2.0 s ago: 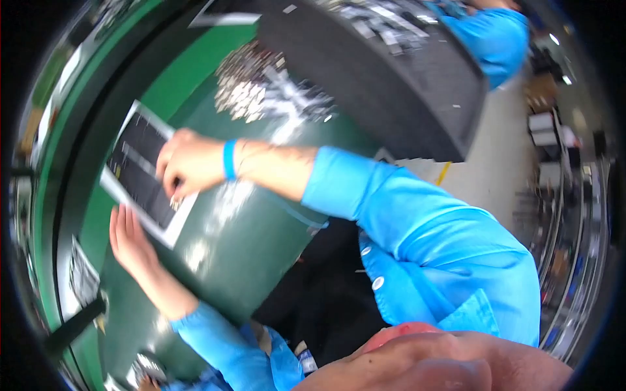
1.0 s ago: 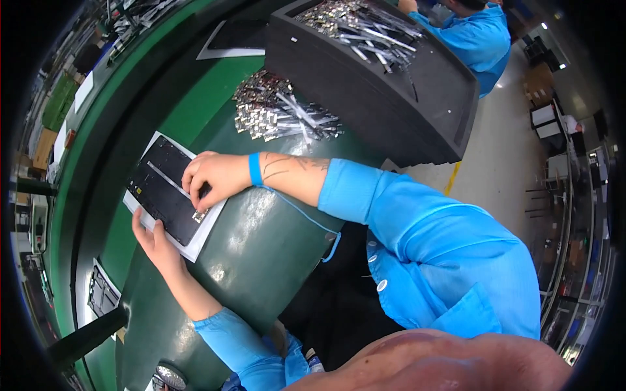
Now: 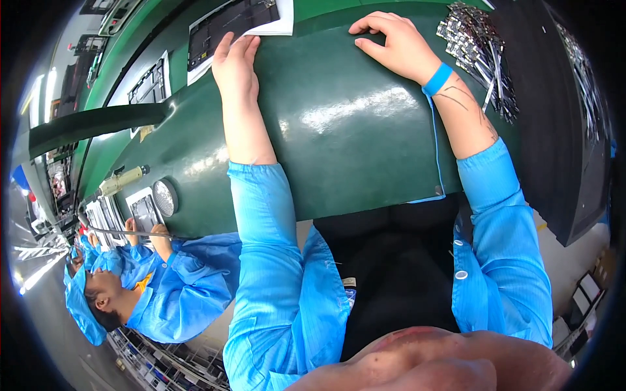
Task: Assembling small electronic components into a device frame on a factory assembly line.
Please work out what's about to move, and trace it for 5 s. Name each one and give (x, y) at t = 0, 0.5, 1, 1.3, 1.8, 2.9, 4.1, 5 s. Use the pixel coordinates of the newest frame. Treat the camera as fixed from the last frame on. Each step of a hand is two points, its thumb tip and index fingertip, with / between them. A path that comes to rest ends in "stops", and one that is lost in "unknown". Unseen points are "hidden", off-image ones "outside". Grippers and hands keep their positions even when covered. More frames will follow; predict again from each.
black device frame: (231, 23) (219, 32) stops
left hand: (241, 39)/(232, 33) (302, 36)/(281, 20) (315, 36)/(310, 23) (316, 41)/(311, 30) (321, 40)/(318, 29) (342, 36)/(343, 33) (345, 39)/(346, 32) (345, 42)/(342, 36)
right hand: (359, 41)/(355, 30) (377, 30)/(374, 21) (487, 11)/(485, 7) (467, 16)/(471, 18) (473, 15)/(473, 18) (367, 36)/(364, 28) (359, 40)/(357, 36) (359, 48)/(356, 40)

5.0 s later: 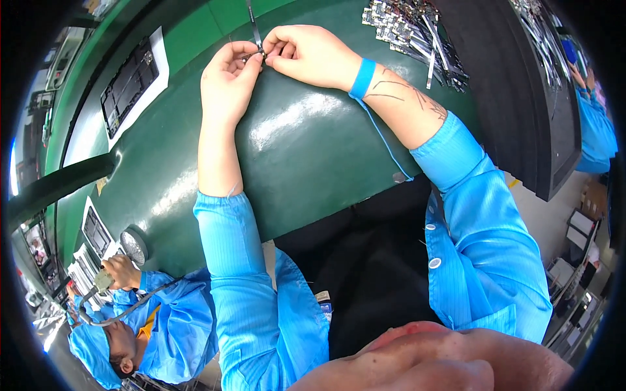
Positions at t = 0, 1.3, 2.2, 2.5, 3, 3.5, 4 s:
black device frame: hidden outside outside outside outside (294, 36) (281, 42)
white sheet: hidden outside outside outside (264, 13) (263, 95) (284, 90)
small circuit board with ribbon cable: (261, 49) (262, 48) (266, 47) (268, 46) (246, 36) (257, 32) (270, 46)
left hand: (259, 56)/(255, 49) (263, 60)/(261, 57) (267, 59)/(265, 56) (270, 59)/(267, 54) (258, 51)/(253, 48) (262, 41)/(257, 37) (272, 56)/(268, 54)
right hand: (274, 59)/(270, 50) outside (351, 1)/outside (326, 14)/outside (294, 69)/(282, 43) (292, 123)/(267, 111) (321, 35)/(326, 34)

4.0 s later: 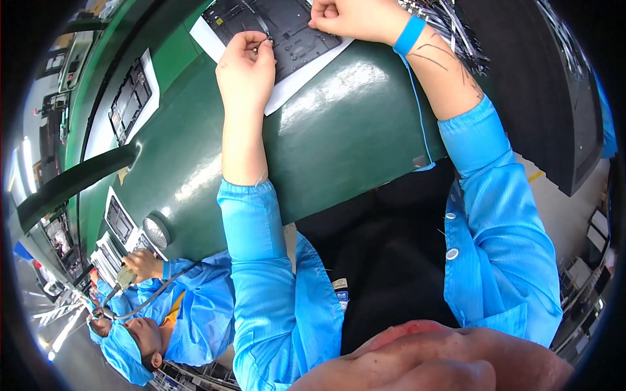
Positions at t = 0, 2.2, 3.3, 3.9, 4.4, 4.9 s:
black device frame: (274, 31) (274, 42) (279, 35) (281, 35) (267, 38) (253, 44)
small circuit board with ribbon cable: (266, 34) (280, 26) (289, 25) (283, 27) (279, 39) (275, 40)
left hand: (269, 44)/(265, 42) (269, 25)/(269, 19) (279, 24)/(282, 24) (274, 18)/(273, 14) (240, 11)/(239, 5) (206, 27)/(186, 18)
right hand: (317, 19)/(322, 17) (291, 22)/(291, 20) (296, 20)/(296, 18) (286, 17)/(289, 11) (290, 29)/(297, 22) (284, 31)/(284, 26)

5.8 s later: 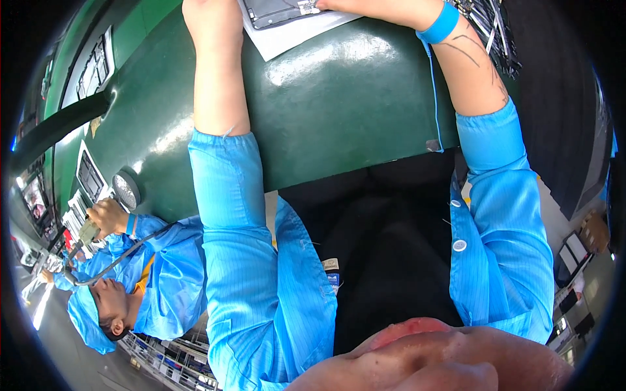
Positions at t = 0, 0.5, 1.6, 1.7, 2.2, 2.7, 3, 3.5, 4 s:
black device frame: (282, 10) (292, 6) outside outside outside outside stops
white sheet: (282, 41) (289, 41) (159, 4) (161, 5) outside outside stops
small circuit board with ribbon cable: (308, 7) (310, 8) hidden hidden hidden hidden outside stops
right hand: (325, 2)/outside outside outside outside outside outside outside outside unknown

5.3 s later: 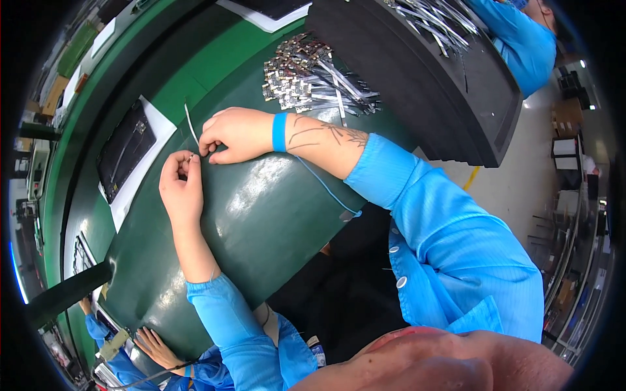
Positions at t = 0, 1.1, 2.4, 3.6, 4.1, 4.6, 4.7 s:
small circuit board with ribbon cable: (197, 152) (206, 154) (203, 143) (200, 142) (204, 139) stops
left hand: (195, 158)/(192, 159) (200, 156)/(198, 156) (199, 153)/(196, 152) (198, 148)/(195, 147) (203, 145)/(199, 145) stops
right hand: (216, 161)/(211, 153) (220, 160)/(216, 153) (219, 144)/(209, 141) (217, 145)/(209, 140) (221, 143)/(214, 137) stops

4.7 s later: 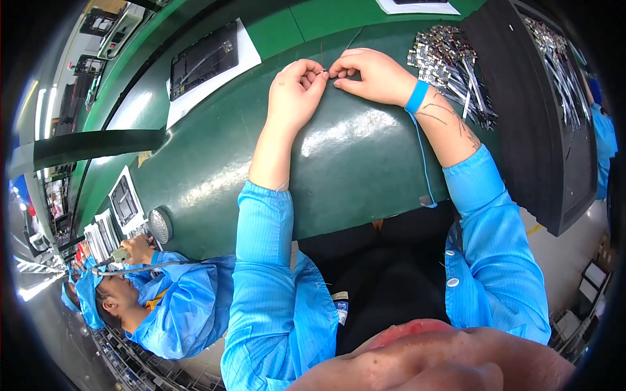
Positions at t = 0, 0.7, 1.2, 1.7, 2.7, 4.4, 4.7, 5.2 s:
small circuit board with ribbon cable: (327, 71) (331, 73) (326, 74) (326, 74) (331, 71) hidden (282, 54) (293, 57)
left hand: (326, 77)/(320, 74) (328, 77)/(322, 74) (324, 78)/(318, 75) (324, 78)/(318, 75) (326, 75)/(322, 73) (312, 54)/(315, 60) (269, 54)/(279, 60) (281, 55)/(289, 62)
right hand: (343, 82)/(337, 75) (343, 83)/(339, 75) (340, 83)/(334, 75) (340, 83)/(334, 75) (341, 83)/(337, 73) (263, 85)/(244, 75) (350, 16)/(353, 17) (355, 26)/(358, 20)

